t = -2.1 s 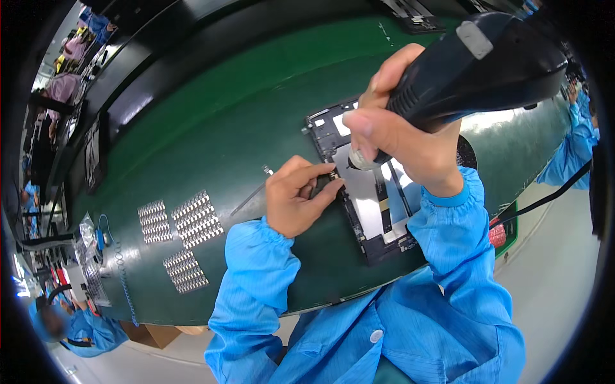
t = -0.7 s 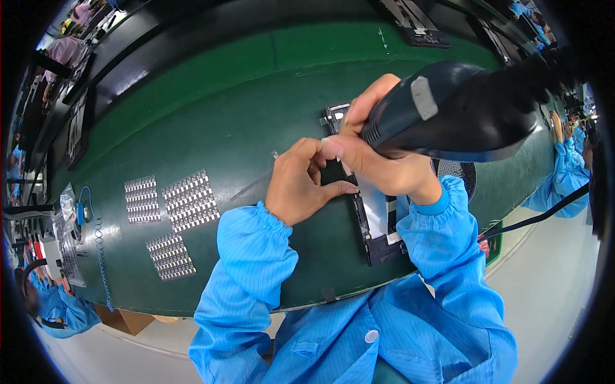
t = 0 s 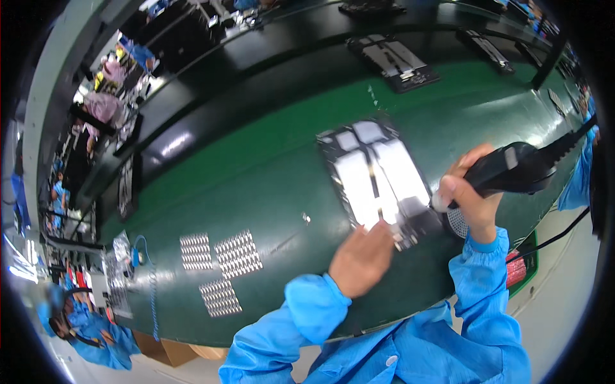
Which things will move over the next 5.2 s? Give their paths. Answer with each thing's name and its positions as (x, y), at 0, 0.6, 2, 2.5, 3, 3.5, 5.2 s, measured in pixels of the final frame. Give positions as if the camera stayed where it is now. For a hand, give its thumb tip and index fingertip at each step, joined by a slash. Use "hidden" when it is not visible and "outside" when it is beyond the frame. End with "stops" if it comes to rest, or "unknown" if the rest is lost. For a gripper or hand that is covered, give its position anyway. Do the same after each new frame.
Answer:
black electric screwdriver: (500, 173) (462, 192) (502, 169) (503, 171) (503, 180) (529, 162) (534, 165)
black tablet frame with silver panel: (378, 182) (297, 89) (293, 107) stops
black tablet frame with silver panel: (392, 61) (392, 61) (379, 187) (395, 232) stops
left hand: (385, 253)/(390, 237) (323, 135)/(315, 115) (372, 259)/(385, 227) (307, 222)/(298, 210) (311, 232)/(304, 223) (299, 221)/(297, 218) (336, 215)/(331, 208)
right hand: (445, 178)/(466, 161) (419, 213)/(430, 186) (459, 183)/(467, 169) (458, 184)/(470, 167) (457, 194)/(473, 174) (484, 169)/(493, 153) (496, 160)/(507, 153)

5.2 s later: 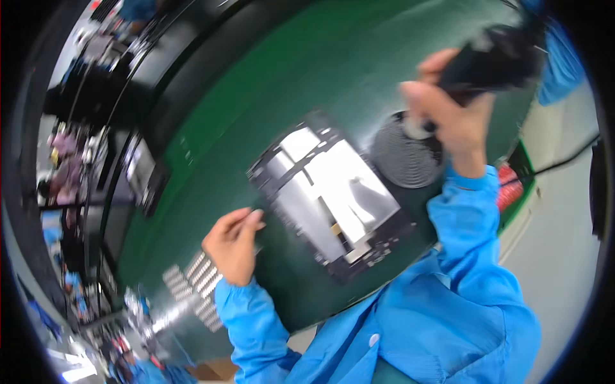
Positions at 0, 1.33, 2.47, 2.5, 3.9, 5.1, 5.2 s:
black electric screwdriver: (476, 72) (287, 138) (268, 200) (267, 198) (440, 86) (258, 159) (256, 157)
left hand: (253, 216)/(247, 210) (287, 208)/(281, 207) (276, 210)/(278, 207) (277, 210)/(279, 208) outside (302, 239)/(294, 221) (304, 240)/(295, 220)
right hand: (407, 86)/(423, 69) (239, 201)/(238, 174) (230, 236)/(228, 220) (230, 236)/(227, 219) (362, 130)/(376, 109) (228, 209)/(224, 182) (230, 208)/(225, 182)

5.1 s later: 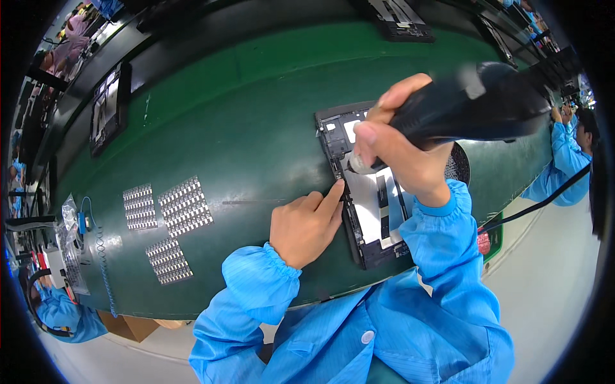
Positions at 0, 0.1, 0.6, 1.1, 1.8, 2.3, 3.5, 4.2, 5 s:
black electric screwdriver: (456, 106) (443, 103) (427, 97) (429, 102) (473, 158) (443, 137) (432, 86) (410, 136) (487, 122)
black tablet frame with silver panel: (370, 187) (370, 187) (370, 187) (368, 187) (264, 29) (186, 62) stops
black tablet frame with silver panel: (399, 17) (399, 17) (399, 17) (399, 17) (399, 17) (399, 17) (399, 17) (327, 13) (370, 163)
left hand: (337, 207)/(340, 185) (337, 209)/(340, 185) (337, 207)/(342, 185) (361, 262)/(366, 243) (259, 89)/(254, 66) (257, 196)/(272, 177) (490, 282)/(503, 265) (297, 42)/(312, 18) (351, 272)/(353, 230)
right hand: (359, 128)/(379, 101) (348, 130)/(371, 102) (338, 129)/(359, 105) (332, 139)/(350, 111) (408, 165)/(430, 143) (412, 162)/(416, 127) (428, 130)/(431, 109) (414, 170)/(416, 153) (438, 132)/(444, 117)

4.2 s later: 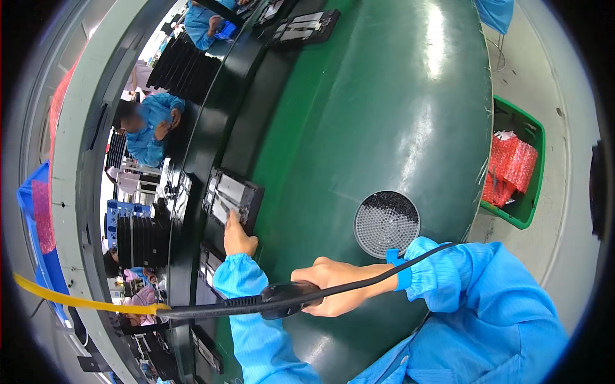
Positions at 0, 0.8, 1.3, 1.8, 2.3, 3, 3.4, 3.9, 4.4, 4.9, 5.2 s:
black electric screwdriver: (286, 300) (311, 227) (313, 240) (317, 245) (329, 242) (329, 241) (328, 241) (331, 236) (332, 236) (334, 232) (331, 238)
black tablet frame with silver panel: (234, 200) (320, 293) (330, 289) stops
sheet of metal brackets: outside outside outside outside outside outside outside outside outside (291, 368) (296, 372)
left hand: (245, 235)/(233, 213) (370, 349)/(347, 329) outside outside outside outside outside outside (297, 354)/(284, 345) (311, 354)/(286, 352) (327, 368)/(294, 354)
right hand: (310, 308)/(307, 294) (300, 275)/(297, 256) (306, 265)/(301, 243) (310, 265)/(304, 243) (321, 259)/(311, 239) stops

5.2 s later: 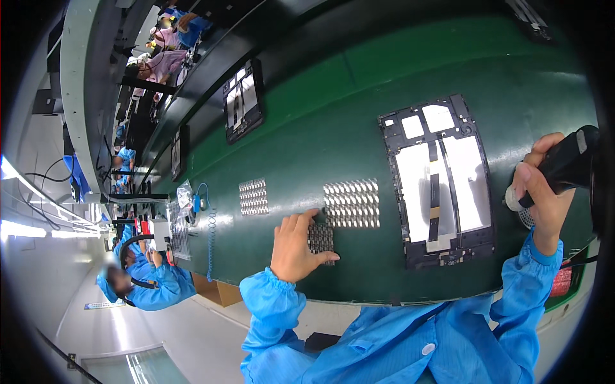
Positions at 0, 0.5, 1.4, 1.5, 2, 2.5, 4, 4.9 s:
black electric screwdriver: (562, 165) (566, 165) (579, 160) (580, 158) hidden hidden (583, 123) hidden
large sheet of metal brackets: (352, 204) (372, 227) (373, 222) (371, 221) (370, 219) (363, 219) (350, 208) (331, 207)
sheet of metal brackets: (319, 244) (332, 248) stops
left hand: (333, 257)/(315, 213) (330, 250)/(325, 210) (342, 230)/(336, 202) (341, 228)/(332, 205) (329, 222)/(334, 194) (321, 210)/(327, 195) (357, 182)/(356, 179) (532, 194)/(534, 183)
right hand: (522, 166)/(535, 143) (525, 165)/(538, 142) (528, 164)/(542, 140) (528, 162)/(543, 139) (559, 139)/(568, 132) (554, 132)/(569, 125) (546, 117)/(556, 115) unknown

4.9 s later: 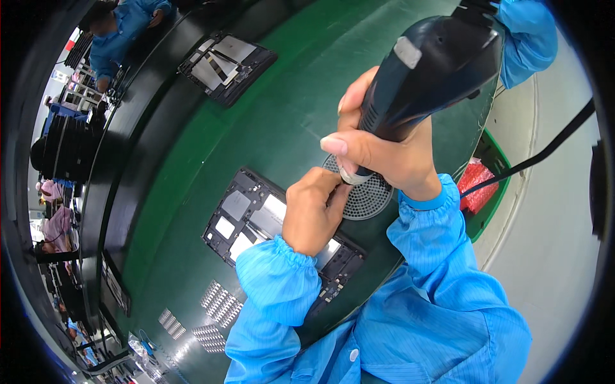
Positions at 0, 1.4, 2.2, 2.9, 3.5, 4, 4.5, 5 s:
black electric screwdriver: (423, 82) (345, 73) (255, 231) (171, 252) (175, 248) (190, 263) (272, 179) (365, 107)
left hand: (350, 189)/(346, 178) (211, 284)/(207, 274) (243, 272)/(242, 265) (243, 259)/(241, 259) (242, 261)/(242, 260) (242, 256)/(243, 256) (218, 317)/(199, 307) (208, 316)/(199, 310)
right hand: (329, 139)/(348, 96) (292, 119)/(306, 102) (229, 256)/(224, 218) (178, 292)/(166, 274) (183, 284)/(173, 270) (195, 293)/(181, 282) (240, 228)/(230, 143) (290, 162)/(306, 133)

